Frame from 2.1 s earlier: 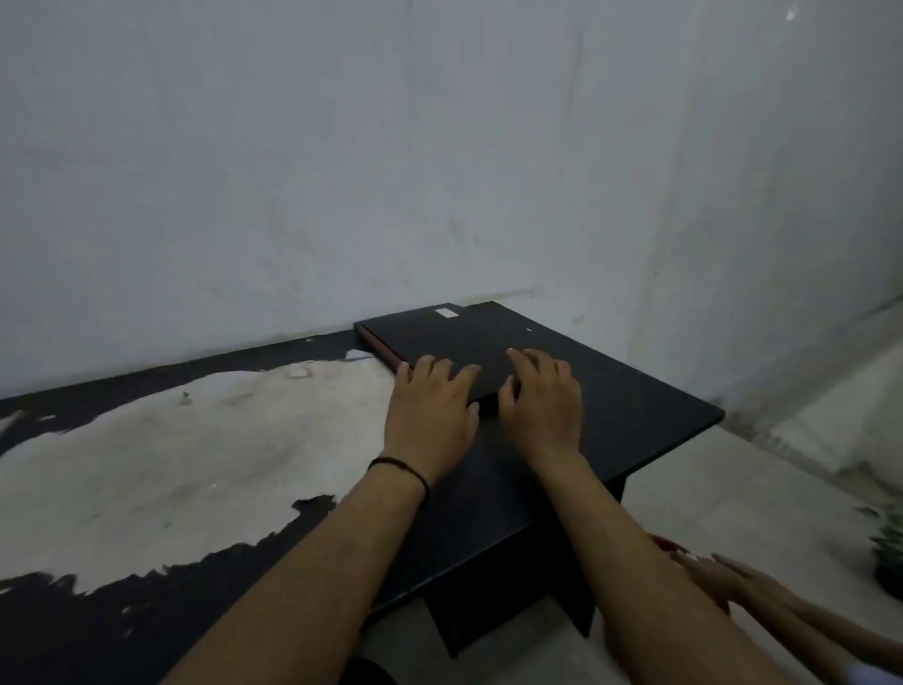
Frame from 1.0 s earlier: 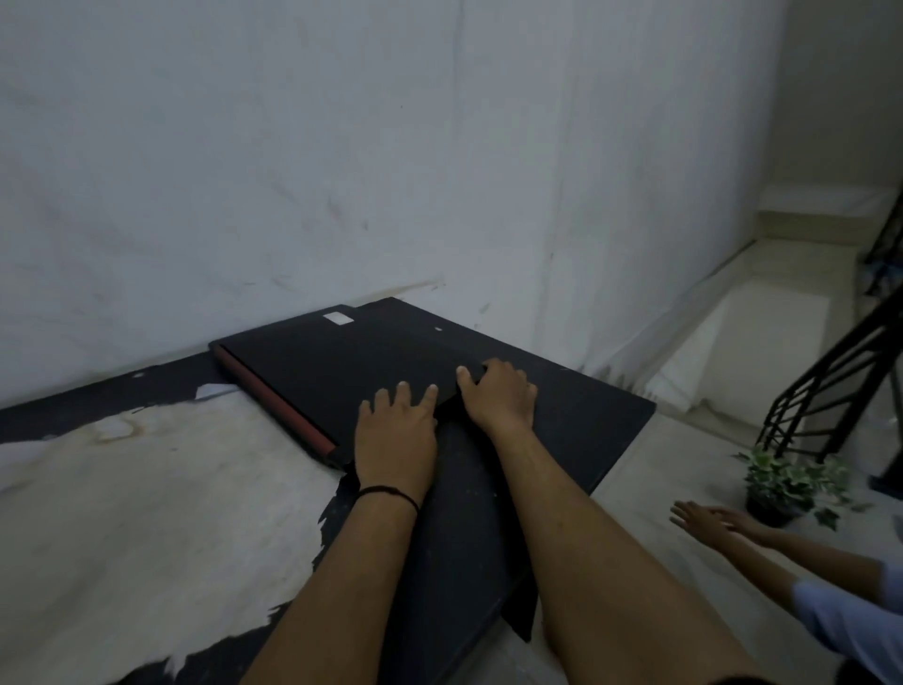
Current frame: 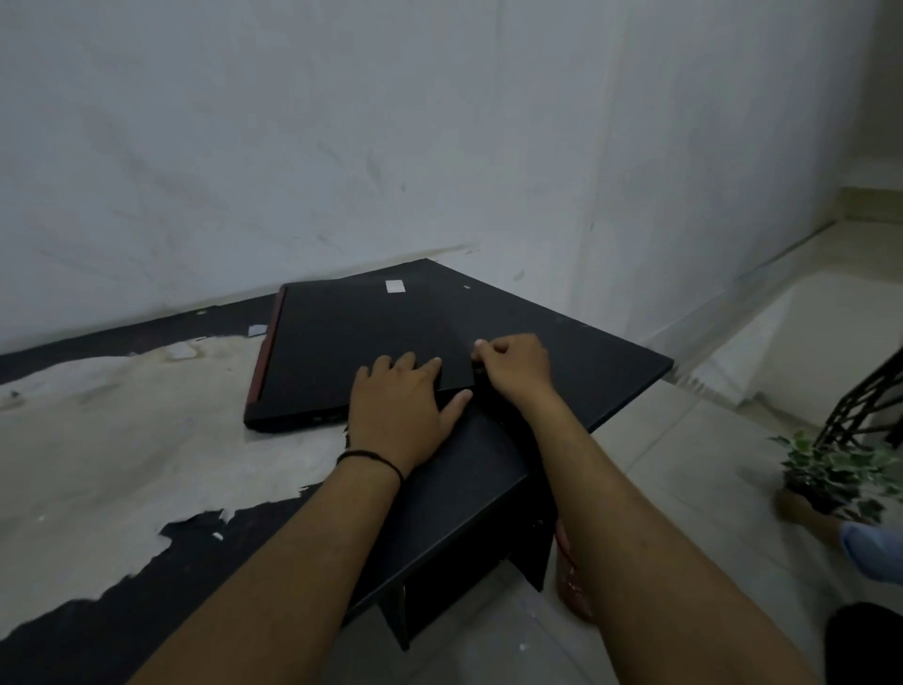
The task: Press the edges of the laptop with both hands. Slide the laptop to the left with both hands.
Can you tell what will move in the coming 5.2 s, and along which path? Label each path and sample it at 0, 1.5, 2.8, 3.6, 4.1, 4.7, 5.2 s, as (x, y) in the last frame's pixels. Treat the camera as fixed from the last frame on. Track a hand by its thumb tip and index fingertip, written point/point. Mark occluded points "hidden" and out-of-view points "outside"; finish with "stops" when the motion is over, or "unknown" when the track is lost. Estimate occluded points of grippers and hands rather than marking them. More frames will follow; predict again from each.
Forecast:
black laptop with red hinge: (364, 342) (304, 358) (300, 389) (298, 415) (305, 411) stops
left hand: (469, 391)/(435, 364) (427, 378)/(400, 365) (435, 401)/(428, 364) (410, 460)/(387, 410) (380, 438)/(380, 380) (380, 452)/(375, 396) (379, 442)/(370, 389)
right hand: (482, 343)/(476, 366) (432, 325)/(440, 342) (464, 333)/(492, 330) (476, 377)/(494, 360) (515, 377)/(508, 369) (483, 418)/(479, 365) (440, 425)/(405, 378)

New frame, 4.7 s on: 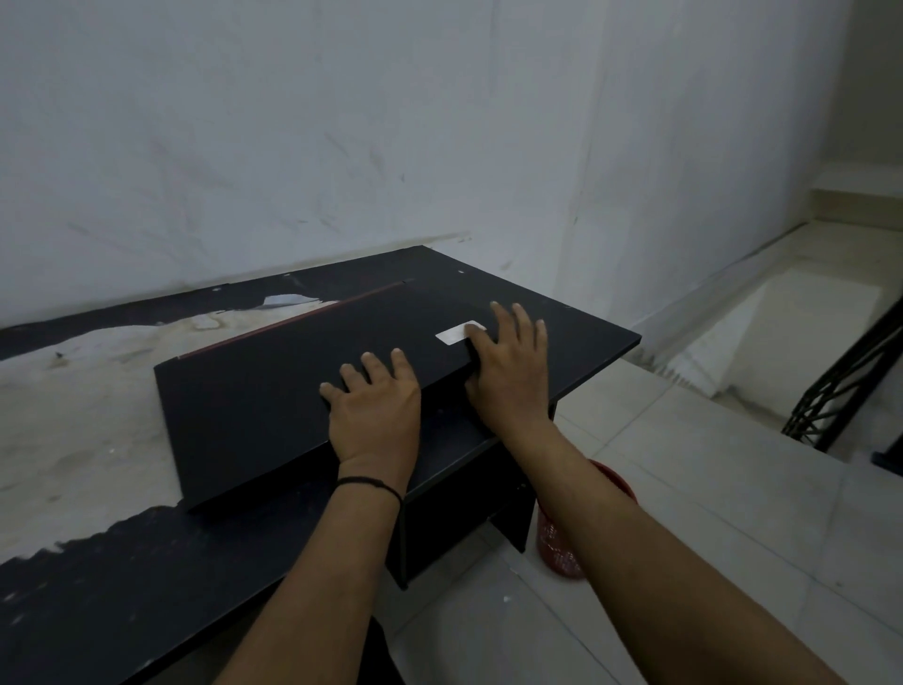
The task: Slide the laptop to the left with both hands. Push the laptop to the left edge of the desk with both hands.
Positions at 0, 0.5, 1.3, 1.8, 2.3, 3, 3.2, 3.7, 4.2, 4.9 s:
black laptop with red hinge: (327, 367) (329, 370) (327, 360) (130, 390) outside outside outside outside outside outside
left hand: (393, 404)/(389, 358) (394, 394)/(386, 350) (310, 417)/(321, 356) (69, 480)/(90, 389) outside outside outside outside outside outside
right hand: (479, 379)/(477, 334) (443, 384)/(413, 344) (443, 399)/(407, 355) (282, 436)/(239, 390) outside outside outside outside outside outside

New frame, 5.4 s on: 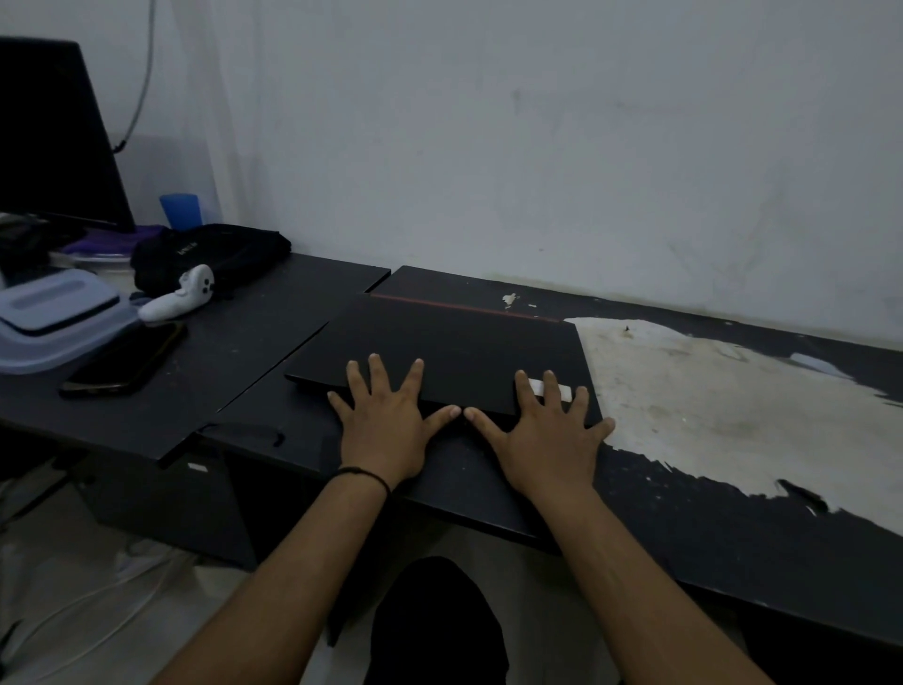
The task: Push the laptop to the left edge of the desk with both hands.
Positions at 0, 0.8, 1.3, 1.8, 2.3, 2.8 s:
black laptop with red hinge: (454, 350) (471, 311) (478, 295) stops
left hand: (454, 406)/(415, 356) (458, 352)/(432, 316) (468, 330)/(445, 299) (462, 323)/(454, 317) stops
right hand: (474, 410)/(527, 372) (470, 352)/(522, 330) (480, 330)/(528, 311) (482, 326)/(524, 308) (484, 325)/(523, 308) (488, 327)/(493, 315)

